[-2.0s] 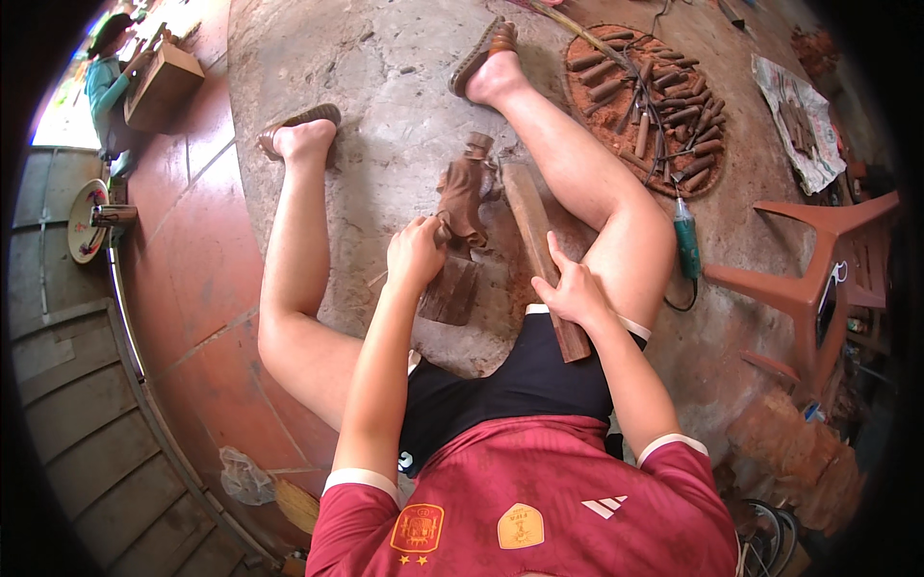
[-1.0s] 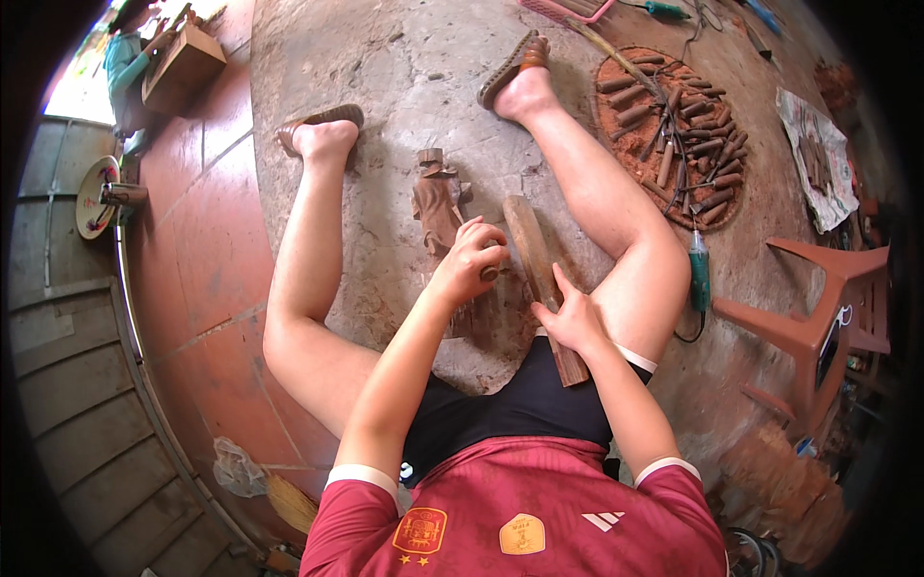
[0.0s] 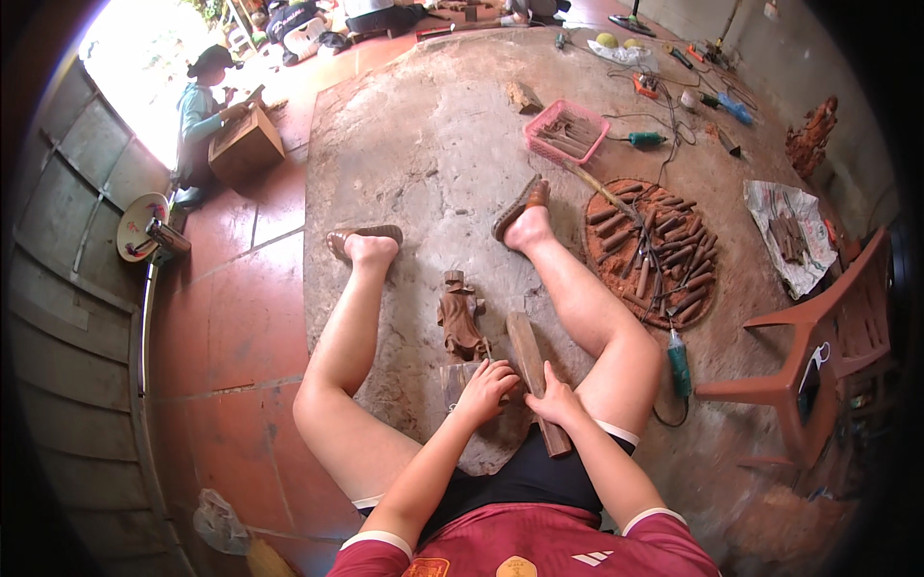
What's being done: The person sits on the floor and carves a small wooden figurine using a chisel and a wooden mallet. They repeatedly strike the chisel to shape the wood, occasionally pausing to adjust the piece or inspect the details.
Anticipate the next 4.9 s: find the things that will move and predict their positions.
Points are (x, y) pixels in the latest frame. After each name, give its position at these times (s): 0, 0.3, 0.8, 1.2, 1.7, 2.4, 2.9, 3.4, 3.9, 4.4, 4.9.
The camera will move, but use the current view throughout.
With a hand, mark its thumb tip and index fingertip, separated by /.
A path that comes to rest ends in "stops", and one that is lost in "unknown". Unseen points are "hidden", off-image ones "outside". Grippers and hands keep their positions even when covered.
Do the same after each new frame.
carved wooden figurine with block base: (463, 346) (463, 346) (463, 346) (463, 346) (463, 346) (463, 346) (463, 346) (463, 346) (465, 349) (442, 346) (461, 318)
long flat wooden mallet: (536, 378) (531, 376) (524, 365) (522, 374) (517, 352) stops
wooden-handled chisel: (495, 375) (484, 375) (468, 385) (454, 367) (458, 354) (442, 343) (461, 368) (523, 326) (527, 337) stops
left hand: (509, 395)/(517, 377) (502, 379)/(494, 353) (487, 382)/(483, 362) (473, 363)/(467, 347) (474, 353)/(466, 338) (452, 336)/(445, 319) (479, 369)/(473, 342) (446, 366)/(419, 355) (469, 360)/(462, 358) (452, 365)/(429, 369) (485, 338)/(453, 333)
right hand: (527, 400)/(553, 361) (524, 393)/(553, 358) (513, 379)/(542, 347) (514, 403)/(530, 365) (654, 451)/(668, 426) (523, 440)/(536, 398) (444, 395)/(456, 341) (530, 325)/(535, 308) (526, 334)/(534, 324) (542, 325)/(548, 315) (538, 331)/(547, 321)

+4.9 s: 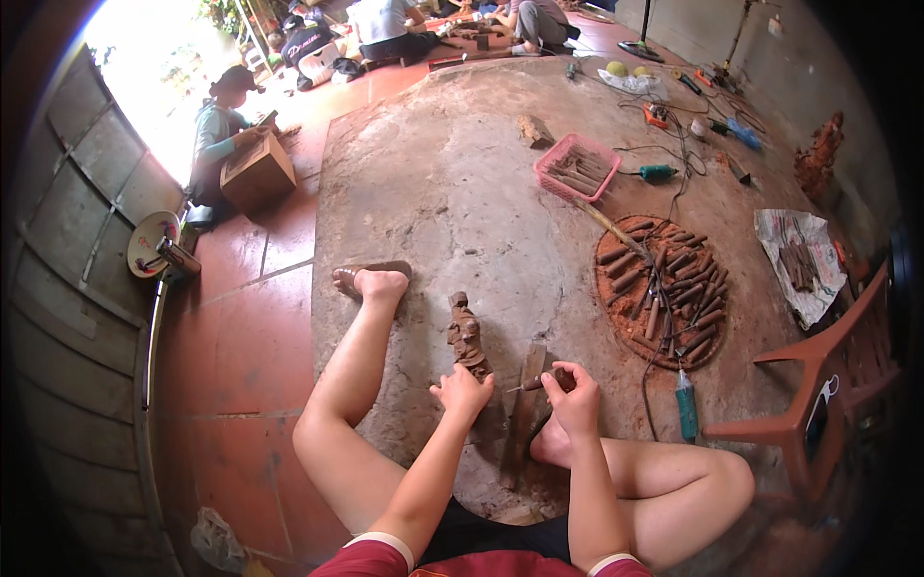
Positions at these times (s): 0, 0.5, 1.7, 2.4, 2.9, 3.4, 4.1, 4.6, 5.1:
carved wooden figurine with block base: (469, 361) (501, 373) (480, 377) (487, 385) stops
long flat wooden mallet: (524, 413) (524, 413) (524, 413) (525, 413) (535, 407) (568, 399) (517, 402) (528, 405) (523, 411)
wooden-handled chisel: (540, 382) (554, 375) (486, 421) (475, 410) (471, 410) (480, 397) (476, 403) (482, 391) (448, 387)
left hand: (493, 380)/(461, 374) (492, 447)/(492, 383) (489, 449)/(488, 405) (488, 414)/(486, 394) (485, 411)/(484, 399) (498, 393)/(488, 401) (497, 396)/(485, 402) (500, 384)/(489, 393) (464, 376)/(460, 389)
right hand: (546, 377)/(555, 367) (563, 369)/(571, 361) (493, 420)/(491, 401) (507, 456)/(536, 427) (524, 436)/(532, 431) (562, 452)/(570, 431) (525, 472)/(537, 436) (531, 468)/(545, 439) (523, 468)/(536, 441)

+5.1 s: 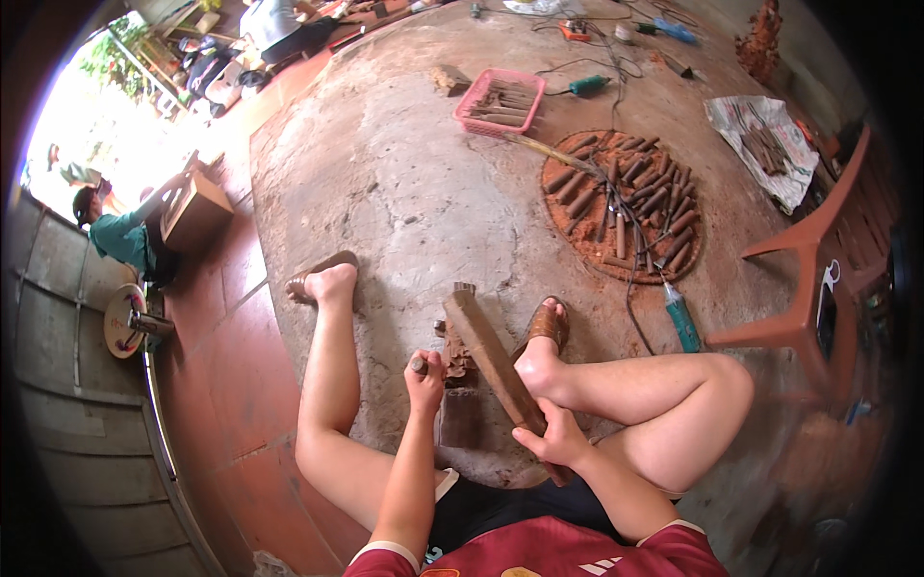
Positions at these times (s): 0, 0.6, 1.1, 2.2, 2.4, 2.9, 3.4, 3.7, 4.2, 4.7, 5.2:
long flat wooden mallet: (498, 375) (505, 378) (497, 387) (483, 385) (478, 378) (460, 361) (460, 362) (463, 363) (481, 338) (510, 342) (510, 342)
wooden-handled chisel: (422, 366) (430, 358) (428, 357) (420, 365) (424, 362) (438, 367) (441, 367) (442, 368) (444, 370) (439, 375) (407, 368)
left hand: (434, 351)/(435, 365) (445, 346)/(442, 359) (436, 353)/(438, 355) (433, 357)/(434, 361) (439, 357)/(438, 355) (456, 363)/(454, 348) (456, 363)/(457, 348) (457, 364)/(458, 349) (461, 372)/(459, 361) (454, 374)/(452, 362) (413, 359)/(411, 354)
right hand: (516, 433)/(524, 400) (520, 431)/(527, 400) (519, 438)/(525, 408) (522, 445)/(525, 409) (523, 440)/(527, 402) (524, 420)/(501, 372) (523, 422)/(501, 374) (524, 426)/(501, 380) (536, 415)/(523, 363) (545, 420)/(544, 368) (540, 420)/(541, 370)

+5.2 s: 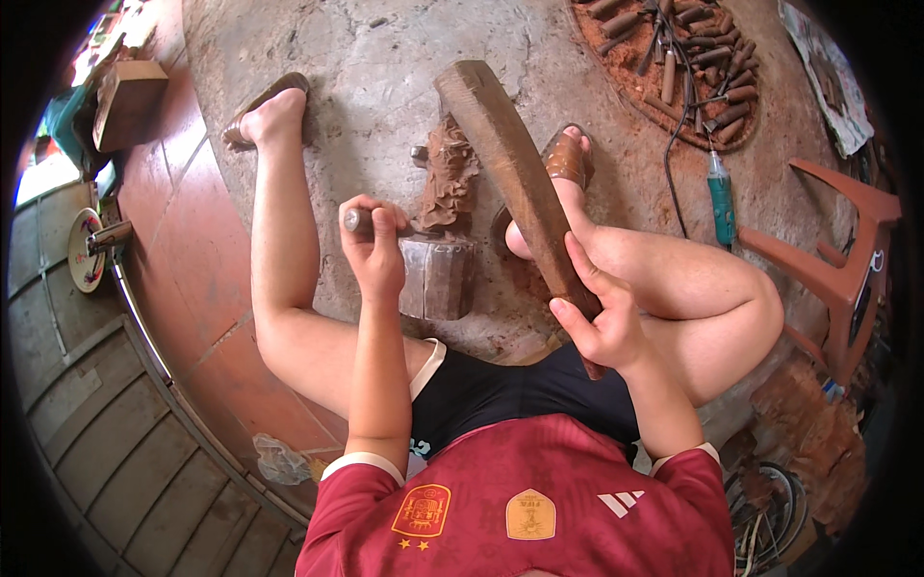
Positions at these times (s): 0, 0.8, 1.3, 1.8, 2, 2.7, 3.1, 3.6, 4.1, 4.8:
long flat wooden mallet: (525, 190) (512, 188) (439, 194) (412, 267) (382, 295) (414, 308) (387, 334) (446, 237) (576, 173) (550, 189)
wooden-handled chisel: (372, 222) (385, 222) (395, 209) (395, 229) (395, 238) (404, 253) (402, 252) (400, 253) (398, 197) (398, 218)
left hand: (381, 209)/(377, 201) (405, 194)/(403, 220) (419, 192)/(422, 193) (423, 210)/(411, 238) (421, 217)/(408, 243) (429, 228)/(415, 254) (431, 227)/(416, 248) (414, 215)/(411, 243) (422, 175)/(416, 204) (417, 200)/(417, 206)
right hand: (557, 304)/(567, 235) (546, 305)/(555, 233) (522, 321)/(514, 247) (495, 355)/(456, 316) (493, 360)/(454, 327) (508, 383)/(470, 355) (495, 384)/(459, 370) (530, 351)/(530, 312) (579, 288)/(605, 230) (566, 302)/(585, 246)

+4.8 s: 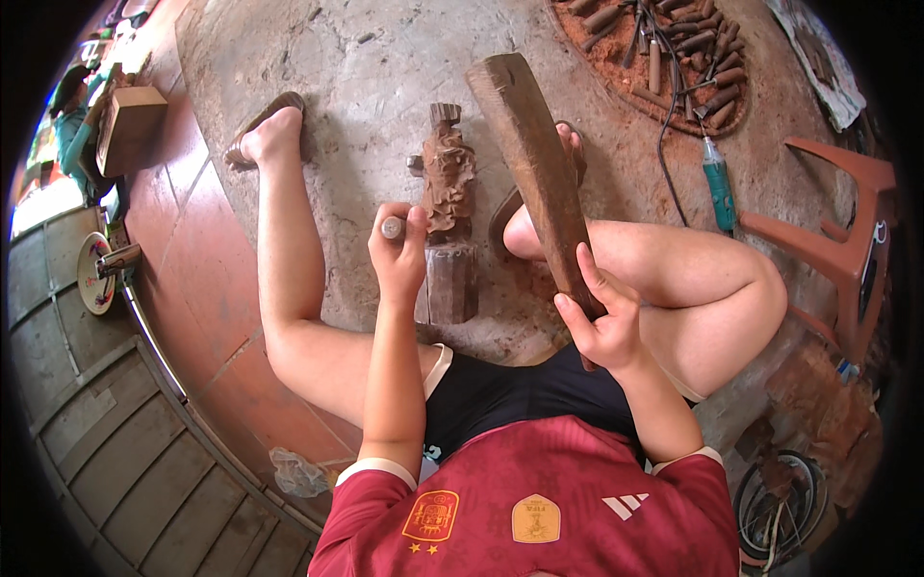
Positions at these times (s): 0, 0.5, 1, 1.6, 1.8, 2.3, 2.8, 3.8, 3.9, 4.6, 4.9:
long flat wooden mallet: (540, 188) (466, 188) (374, 198) (365, 201) (406, 222) (374, 202) (491, 176) (448, 200) stops
wooden-handled chisel: (396, 228) (387, 221) hidden hidden hidden hidden hidden (388, 242) (394, 219) (409, 230) (373, 266)
left hand: (413, 209)/(413, 214) (407, 204)/(409, 216) (419, 206)/(417, 200) (421, 206)/(417, 210) (423, 203)/(417, 208) (426, 207)/(425, 201) (419, 222)/(413, 243) (412, 213)/(410, 236) (417, 201)/(414, 225) (428, 207)/(423, 231) (363, 237)/(378, 257)
right hand: (565, 298)/(578, 241) (533, 300)/(529, 241) (489, 269)/(437, 220) (481, 285)/(431, 230) (498, 280)/(447, 233) (501, 285)/(449, 237) (550, 279)/(541, 215) (500, 262)/(472, 226) stops

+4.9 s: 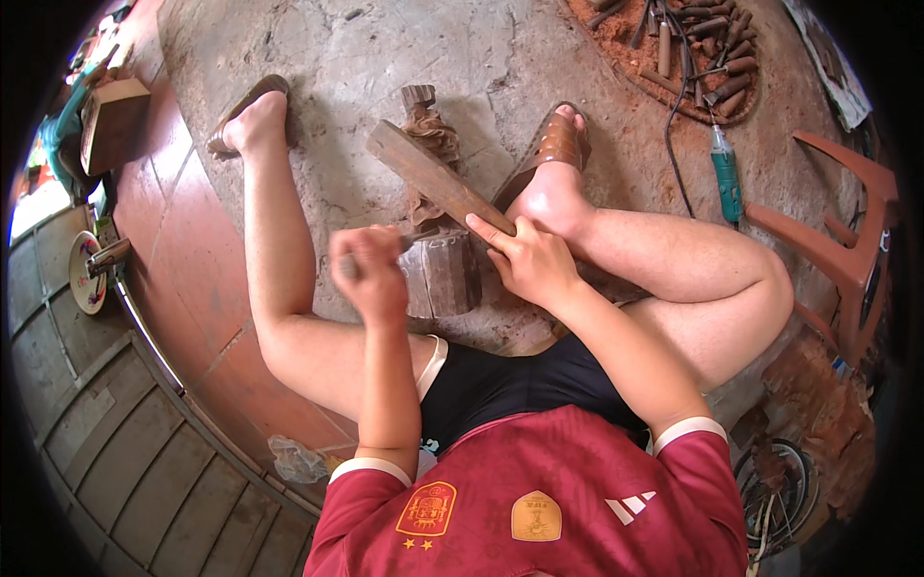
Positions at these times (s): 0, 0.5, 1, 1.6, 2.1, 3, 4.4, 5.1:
long flat wooden mallet: (440, 183) (454, 179) (456, 181) (382, 187) (412, 190) (488, 198) (425, 241) (392, 311)
wooden-handled chisel: (364, 260) (359, 232) (377, 223) (392, 207) (403, 194) (375, 233) hidden (392, 251)
left hand: (353, 230)/(370, 250) (366, 218)/(355, 211) (397, 198)/(393, 211) (428, 189)/(424, 178) (427, 187)/(425, 172) (398, 228)/(386, 212) (421, 211)/(412, 208) (407, 224)/(399, 232)
right hand: (496, 254)/(469, 216) (503, 255)/(486, 207) (505, 254)/(490, 205) (503, 278)/(457, 213) (509, 280)/(468, 215) (544, 308)/(542, 235) (514, 334)/(479, 287) (499, 375)/(463, 355)

